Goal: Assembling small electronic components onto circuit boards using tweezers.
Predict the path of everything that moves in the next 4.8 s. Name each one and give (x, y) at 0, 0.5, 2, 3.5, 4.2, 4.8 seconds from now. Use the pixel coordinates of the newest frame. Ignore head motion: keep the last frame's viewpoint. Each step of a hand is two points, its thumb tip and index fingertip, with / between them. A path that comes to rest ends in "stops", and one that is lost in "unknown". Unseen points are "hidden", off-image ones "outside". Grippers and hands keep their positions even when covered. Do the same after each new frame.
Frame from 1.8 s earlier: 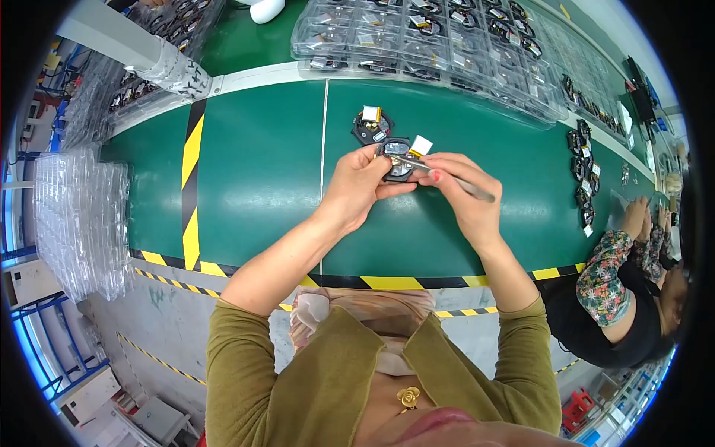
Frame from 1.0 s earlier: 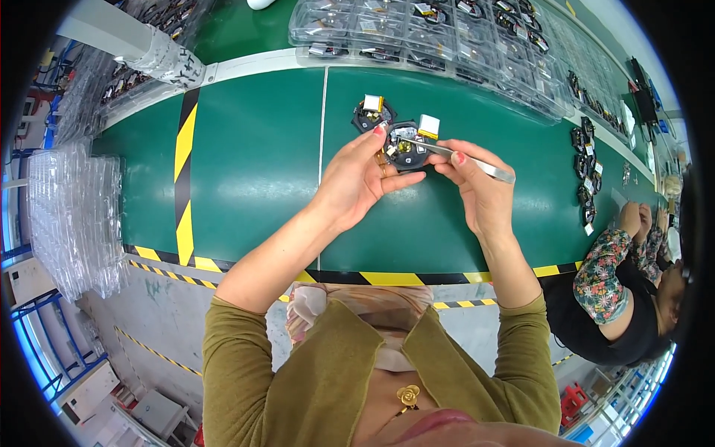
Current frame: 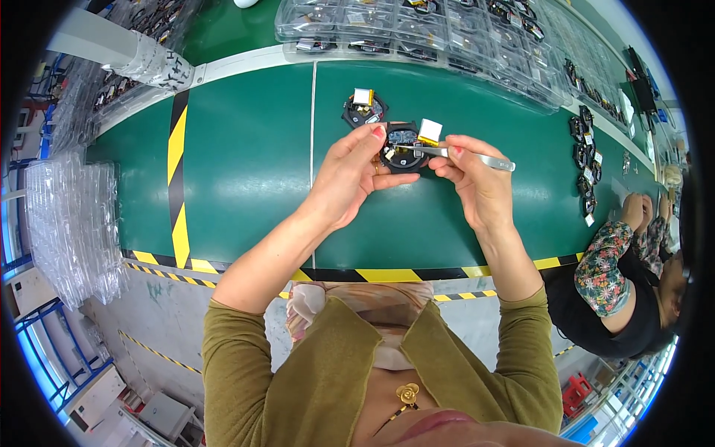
metal tweezers: (458, 154) (462, 156) (421, 159) (433, 185) (393, 121) (399, 129)
black watch case with battery: (403, 149) (406, 154) (391, 130) (558, 143) stops
black watch case with battery: (364, 111) (364, 111) (364, 111) (367, 217) (349, 145) (362, 143)
left hand: (377, 126)/(402, 128) (381, 133)/(407, 135) (366, 116)/(395, 122) (359, 208)/(376, 177) (354, 144)/(358, 113) (340, 139)/(349, 115)
right hand: (459, 148)/(448, 137) (462, 150)/(451, 141) (416, 170)/(413, 168) (411, 193)/(405, 188) (371, 143)/(371, 110) (381, 150)/(388, 128)

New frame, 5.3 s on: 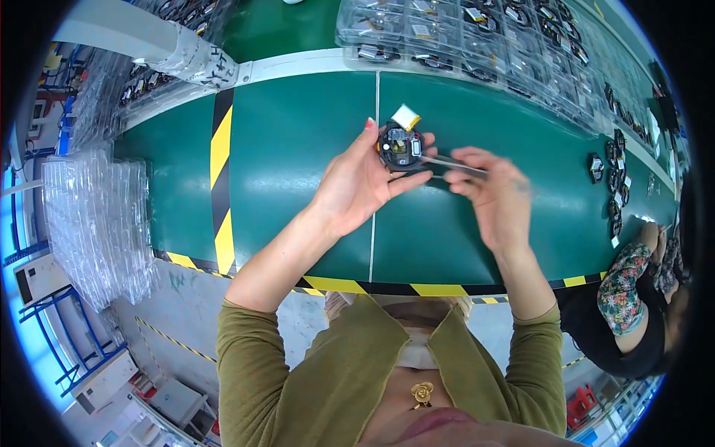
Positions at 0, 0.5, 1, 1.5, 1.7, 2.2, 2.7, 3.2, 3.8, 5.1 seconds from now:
metal tweezers: (467, 168) (463, 182) (453, 185) (436, 185) (444, 223) (459, 182) (461, 168) (455, 177) (457, 168) (458, 167)
black watch case with battery: (400, 148) (415, 155) (409, 157) (412, 164) (412, 159) (404, 166) (403, 163) (405, 164) (407, 166) (409, 160)
left hand: (380, 125)/(414, 127) (384, 127)/(422, 124) (401, 153)/(421, 136) (412, 171)/(419, 139) (410, 162)/(420, 131) (392, 162)/(412, 137) (396, 156)/(410, 142) (393, 156)/(414, 154) (396, 157)/(417, 155) (388, 144)/(411, 144)
right hand: (500, 158)/(469, 159) (461, 183)/(450, 165) (451, 194)/(449, 176) (446, 201)/(439, 191) (438, 214)/(426, 204) (457, 181)/(448, 171) (469, 162)/(455, 153) (457, 176)/(447, 163) (461, 164)/(448, 156) (463, 167)/(452, 153)

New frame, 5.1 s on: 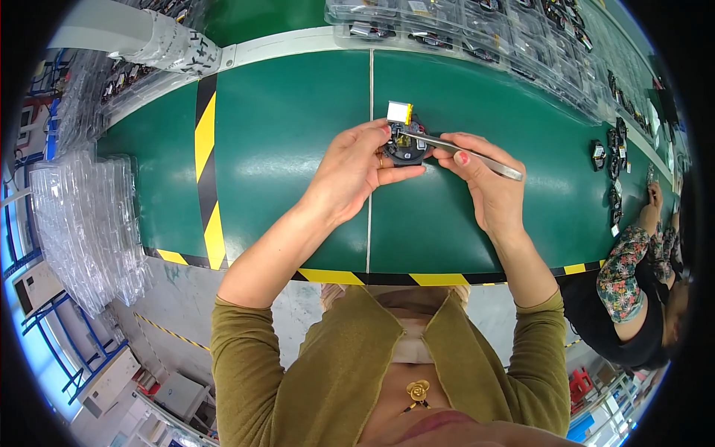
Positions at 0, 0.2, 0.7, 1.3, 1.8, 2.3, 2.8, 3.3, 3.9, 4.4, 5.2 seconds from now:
metal tweezers: (460, 152) (463, 151) (469, 155) (470, 157) (470, 159) (470, 158) (470, 158) (471, 158) (420, 207) (423, 171) (528, 31)
black watch case with battery: (407, 144) (412, 147) (412, 148) (408, 147) (408, 150) (409, 150) (410, 150) (411, 150) (404, 138) (405, 121) (604, 149)

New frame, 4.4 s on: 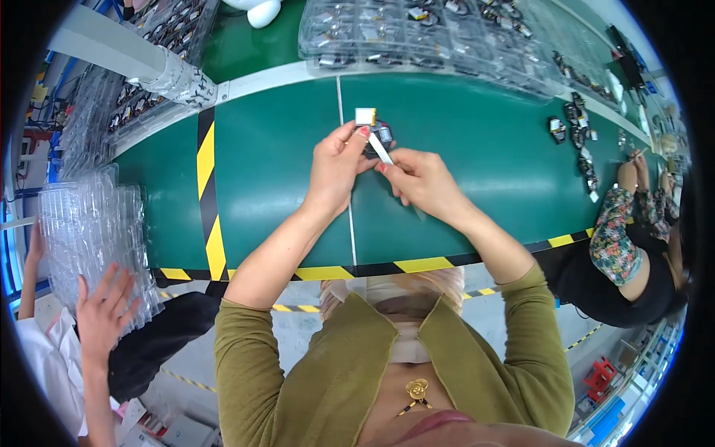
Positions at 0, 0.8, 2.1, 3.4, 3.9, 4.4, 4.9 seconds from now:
metal tweezers: (392, 169) (464, 35) outside hidden hidden hidden (411, 78)
black watch case with battery: (378, 137) (560, 120) (560, 120) (560, 120) (560, 120) (560, 120) hidden
black watch case with battery: hidden hidden hidden outside (324, 85) (310, 92) (281, 96)
black watch case with battery: hidden hidden hidden hidden (331, 102) (345, 88) (345, 88)
black watch case with battery: hidden hidden hidden hidden hidden (523, 10) (374, 103)
left hand: (362, 128)/(376, 124) (373, 25)/(377, 22) outside (480, 13)/(463, 5) (334, 89)/(320, 82) (317, 86)/(309, 78) (282, 85)/(283, 75)
right hand: (385, 173)/(387, 177) (459, 42)/(464, 30) outside (515, 26)/(533, 31) (509, 15)/(527, 25) (512, 3)/(519, 8) (395, 94)/(393, 79)

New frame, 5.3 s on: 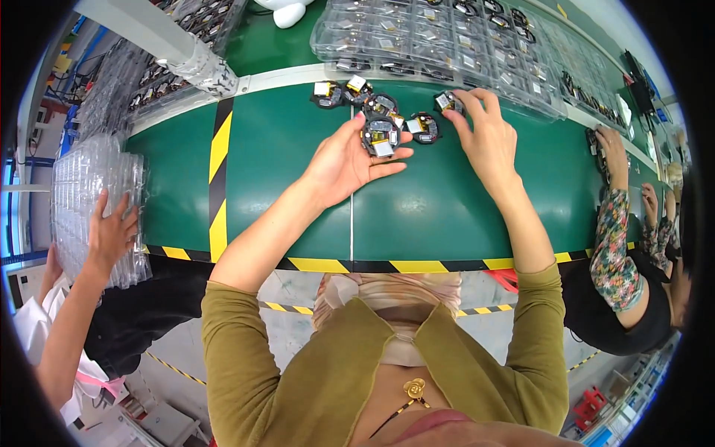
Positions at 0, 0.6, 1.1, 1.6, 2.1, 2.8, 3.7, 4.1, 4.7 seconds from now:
metal tweezers: (422, 120) (424, 187) (437, 169) (451, 151) (445, 155) (439, 171) (440, 152) (442, 152) (447, 151)
black watch case with battery: (381, 136) (412, 153) (408, 159) (393, 147) (395, 155) hidden (396, 153) (398, 152) (402, 159)
left hand: (361, 112)/(396, 119) (392, 134)/(418, 134) (398, 156)/(412, 142) (386, 145)/(401, 139) (389, 154)/(405, 153) unknown
right hand: (451, 117)/(458, 99) (418, 176)/(420, 158) (439, 149)/(437, 137) (455, 146)/(439, 140) (434, 155)/(424, 145) (429, 168)/(421, 159) (440, 147)/(429, 141) stops

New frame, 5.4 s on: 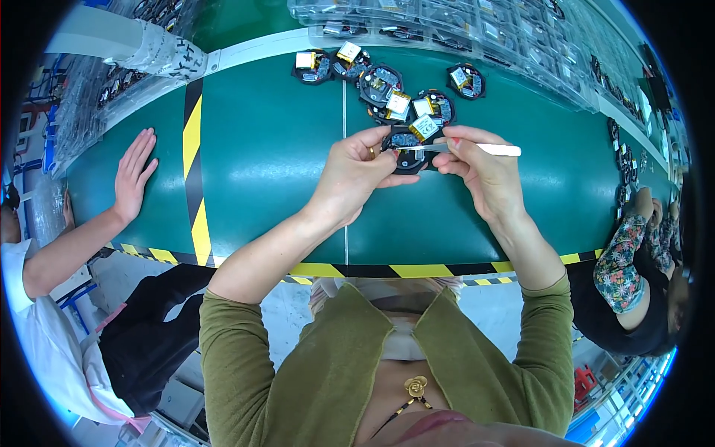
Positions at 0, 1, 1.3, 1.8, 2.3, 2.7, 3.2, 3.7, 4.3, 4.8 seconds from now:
metal tweezers: (460, 149) (413, 196) (412, 198) (512, 132) (455, 74) (436, 226) (477, 161) (482, 150) (459, 157) (455, 174)
black watch case with battery: (406, 151) (399, 143) (410, 148) (472, 151) (580, 136) stops
black watch case with battery: (465, 80) (465, 80) (465, 80) (465, 80) (467, 79) (423, 155) (417, 157) (401, 144) stops
left hand: (396, 151)/(409, 135) (384, 131)/(401, 128) (385, 133)/(404, 132) (410, 150)/(425, 144) (404, 139)/(425, 138) (412, 155)/(424, 119) (406, 153)/(422, 134) (390, 140)/(401, 115) (394, 146)/(413, 142) (390, 146)/(406, 139)
right hand: (457, 139)/(444, 130) (408, 194)/(398, 196) (405, 191)/(400, 201) (491, 157)/(497, 149) (453, 83)/(470, 74) (428, 180)/(430, 168) (457, 151)/(460, 140) (486, 143)/(473, 132) (450, 153)/(440, 142) (446, 172)/(437, 159)

